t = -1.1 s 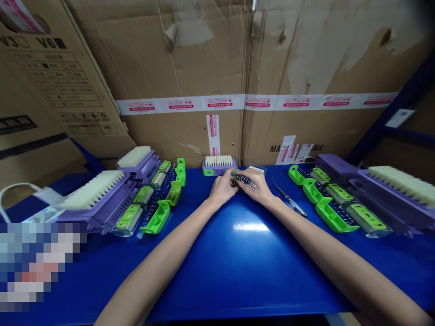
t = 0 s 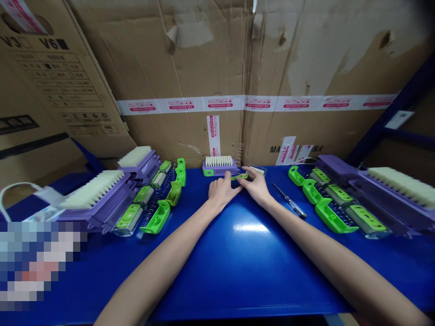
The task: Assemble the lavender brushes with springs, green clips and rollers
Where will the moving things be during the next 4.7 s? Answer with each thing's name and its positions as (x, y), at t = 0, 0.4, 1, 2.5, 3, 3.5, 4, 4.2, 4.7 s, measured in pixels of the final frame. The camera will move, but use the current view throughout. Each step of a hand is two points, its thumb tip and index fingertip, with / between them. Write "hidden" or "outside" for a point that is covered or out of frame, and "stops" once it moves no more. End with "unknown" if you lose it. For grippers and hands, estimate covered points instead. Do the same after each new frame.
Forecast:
lavender brush with green end cap: (220, 166) (220, 166) (220, 166) (224, 171) (226, 172) stops
metal coil spring: (240, 161) (235, 161) (250, 155) (249, 169) (249, 167) (248, 165) hidden hidden hidden
small flat green clip: (241, 177) (241, 174) (268, 162) (260, 162) (259, 163) (258, 161) (245, 167) hidden hidden
left hand: (241, 185)/(230, 177) (234, 181)/(233, 178) (230, 177)/(228, 168) (228, 180)/(225, 163) (223, 181)/(225, 170) (224, 182)/(227, 165) stops
right hand: (237, 178)/(240, 167) (237, 175)/(240, 168) (262, 162)/(264, 157) (257, 165)/(259, 158) (255, 166)/(258, 159) (253, 166)/(257, 155) (245, 171)/(248, 163) (243, 172)/(243, 173) (254, 172)/(255, 162)

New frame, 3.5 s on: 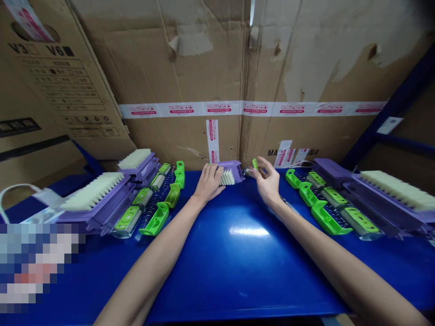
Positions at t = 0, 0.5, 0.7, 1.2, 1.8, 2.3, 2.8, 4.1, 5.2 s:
small flat green clip: (255, 164) (243, 170) hidden hidden hidden hidden hidden hidden hidden
cream roller with green holder: (251, 172) (251, 172) (251, 172) (252, 173) (251, 168) (260, 172) (250, 168) (242, 175) (241, 176)
right hand: (251, 169)/(255, 158) (242, 174)/(246, 166) (241, 174)/(241, 176) (251, 174)/(253, 165) (254, 167)/(256, 162) (251, 174)/(256, 168) (248, 167)/(254, 150) (240, 174)/(248, 161) (245, 168)/(236, 171)

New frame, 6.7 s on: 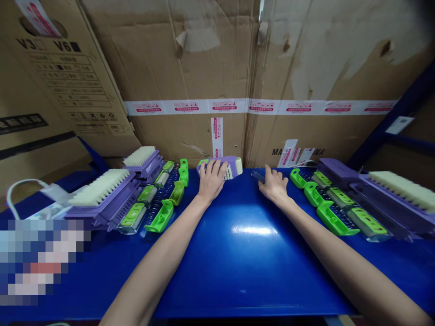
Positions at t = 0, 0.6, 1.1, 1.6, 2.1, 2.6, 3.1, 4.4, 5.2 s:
lavender brush with green end cap: (220, 168) (226, 172) (227, 175) (227, 175) (230, 175) (229, 175) (237, 178) stops
cream roller with green holder: (239, 166) (245, 175) (247, 177) (247, 178) (249, 179) (247, 175) hidden hidden hidden
clear plastic cover: (258, 177) (252, 176) (250, 178) (250, 179) (251, 180) (249, 177) hidden hidden hidden
lavender brush body: (340, 172) (340, 172) (340, 172) (340, 172) (340, 172) (340, 172) (340, 172) (334, 168) (283, 163)
left hand: (223, 177)/(227, 163) (227, 179)/(233, 166) (228, 181)/(237, 169) (230, 182)/(237, 169) (235, 182)/(230, 168) (233, 180)/(224, 164) (240, 192)/(238, 176) (240, 193)/(238, 177) (242, 193)/(232, 178)
right hand: (256, 180)/(261, 166) (247, 174)/(259, 153) (246, 176)/(254, 155) (245, 176)/(252, 157) (250, 170)/(256, 163) (245, 179)/(248, 165) (254, 172)/(254, 164) (322, 163)/(332, 165) (270, 159)/(284, 152)

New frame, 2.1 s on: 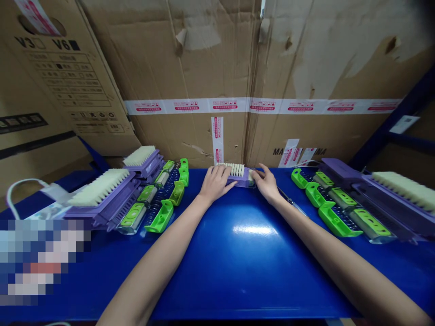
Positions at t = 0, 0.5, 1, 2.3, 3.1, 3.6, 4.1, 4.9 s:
lavender brush with green end cap: (230, 175) (229, 174) (239, 178) (237, 177) (234, 178) (232, 177) (229, 168) (247, 158)
cream roller with green holder: (250, 179) (248, 175) hidden hidden hidden hidden hidden (253, 132)
clear plastic cover: (252, 180) (250, 177) hidden hidden hidden hidden hidden (255, 129)
lavender brush body: (342, 172) (342, 172) (342, 172) (336, 167) (284, 163) (260, 175) (259, 175) hidden
left hand: (236, 182)/(231, 168) (234, 180)/(224, 164) (240, 192)/(238, 175) (241, 193)/(238, 177) (242, 193)/(233, 177) (245, 194)/(228, 168) (236, 177)/(219, 166) (244, 183)/(237, 166)
right hand: (251, 170)/(257, 163) (246, 179)/(249, 164) (255, 172)/(255, 164) (324, 163)/(334, 165) (271, 159)/(286, 151) (247, 170)/(262, 163) (249, 161)/(258, 156) (248, 151)/(242, 152)

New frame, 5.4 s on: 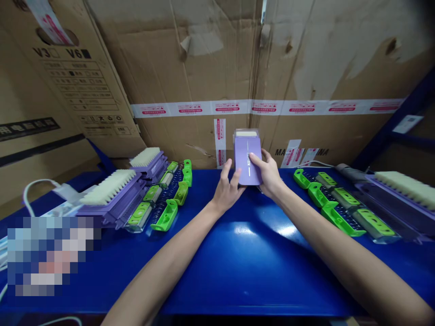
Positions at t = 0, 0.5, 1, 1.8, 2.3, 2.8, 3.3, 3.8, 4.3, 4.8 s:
lavender brush with green end cap: (247, 158) (251, 159) (309, 137) (336, 163) (336, 170) (348, 175) stops
cream roller with green holder: (246, 134) (243, 137) (305, 117) (335, 149) hidden hidden hidden hidden hidden hidden
clear plastic cover: (246, 131) (243, 132) (299, 119) (328, 150) hidden hidden hidden hidden hidden hidden
lavender brush body: hidden hidden (264, 176) (264, 176) (264, 176) (264, 176) (249, 177) (236, 171) stops
left hand: (246, 183)/(246, 171) (246, 186)/(255, 176) (247, 186)/(251, 172) (245, 185)/(250, 171) (244, 184)/(249, 171) (243, 183)/(241, 171) (254, 193)/(245, 176) (228, 177)/(227, 166) (233, 181)/(233, 167) (236, 180)/(232, 169)
right hand: (250, 154)/(257, 147) (245, 158)/(253, 144) (299, 139)/(328, 119) (320, 155)/(340, 153) (318, 159)/(331, 158) (310, 153)/(318, 152) (259, 163)/(261, 156) (251, 183)/(249, 167) (252, 185)/(249, 169) (256, 181)/(254, 166)

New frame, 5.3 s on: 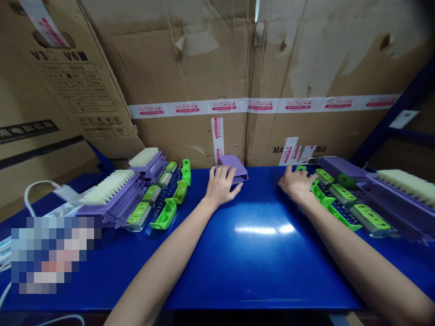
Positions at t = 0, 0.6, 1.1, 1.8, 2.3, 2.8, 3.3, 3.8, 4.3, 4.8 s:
lavender brush body: (232, 169) (233, 169) (230, 169) (227, 167) (230, 171) (238, 175) (240, 177) (232, 182) stops
curved green end cap: (300, 173) (265, 175) (262, 177) (262, 176) (258, 175) (257, 182) (257, 184) (252, 183) (248, 181) (247, 181)
left hand: (241, 184)/(236, 169) (241, 184)/(238, 171) (242, 183)/(234, 171) (227, 178)/(227, 168) (235, 177)/(226, 170) (242, 185)/(233, 174) (248, 191)/(237, 175) (243, 190)/(241, 171) stops
right hand: (285, 176)/(289, 167) (267, 180)/(259, 168) (263, 181)/(257, 171) (264, 179)/(263, 169) (260, 174)/(265, 158) (260, 169)/(259, 165) (258, 169)/(258, 163) (252, 176)/(254, 163) (251, 178)/(254, 162) (248, 179)/(250, 166)

